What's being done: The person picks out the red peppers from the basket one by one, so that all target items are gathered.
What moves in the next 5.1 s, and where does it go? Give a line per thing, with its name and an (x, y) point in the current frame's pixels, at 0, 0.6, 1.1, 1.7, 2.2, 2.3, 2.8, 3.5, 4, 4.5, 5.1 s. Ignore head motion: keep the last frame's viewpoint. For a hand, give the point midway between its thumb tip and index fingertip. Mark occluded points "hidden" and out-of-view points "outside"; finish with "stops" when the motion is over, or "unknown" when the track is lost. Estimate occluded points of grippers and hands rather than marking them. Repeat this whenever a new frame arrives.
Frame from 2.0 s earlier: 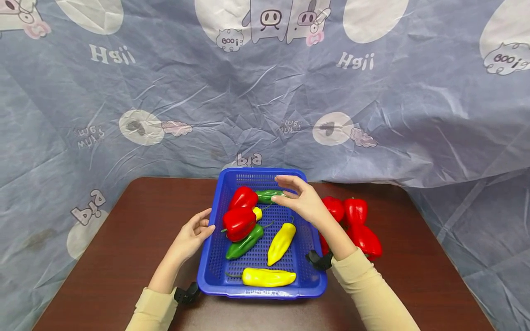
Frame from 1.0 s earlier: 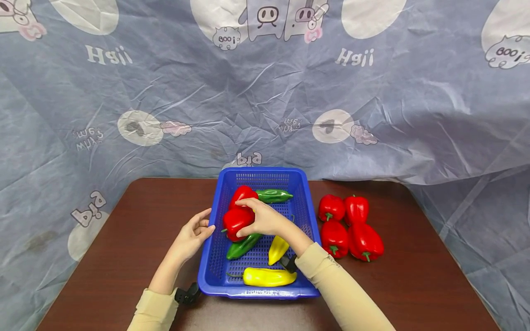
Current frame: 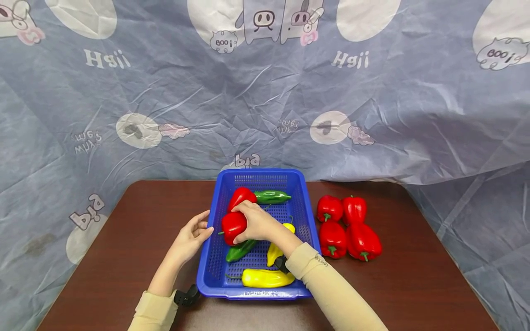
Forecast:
red bell pepper: (235, 227) (241, 209) (283, 198) (342, 225) (351, 252) (349, 260) (347, 276) (345, 276) (343, 276) (346, 272) (346, 272)
right hand: (238, 226) (250, 204) (295, 194) (354, 219) (363, 250) (362, 257) (360, 269) (358, 271) (357, 270) (368, 263) (355, 223)

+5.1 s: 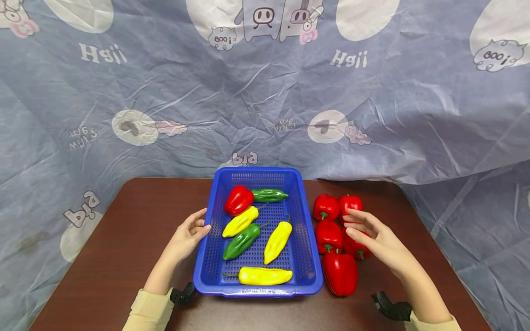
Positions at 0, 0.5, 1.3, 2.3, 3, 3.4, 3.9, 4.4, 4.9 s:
red bell pepper: (238, 200) (238, 200) (238, 200) (238, 200) (236, 204) (237, 201) (240, 188) (253, 178) (289, 180)
right hand: (352, 221) (310, 195) (256, 190) (242, 202) (240, 204) (240, 201) (244, 185) (262, 173) (301, 176)

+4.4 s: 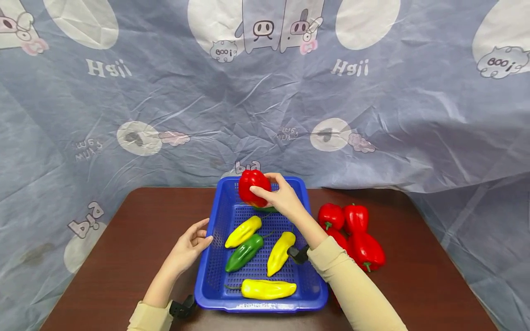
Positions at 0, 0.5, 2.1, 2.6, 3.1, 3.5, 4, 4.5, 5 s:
red bell pepper: (254, 188) (290, 190) (385, 276) (385, 289) stops
right hand: (264, 182) (303, 185) (404, 273) (403, 284) (400, 286) (400, 285) (399, 283) (396, 277) unknown

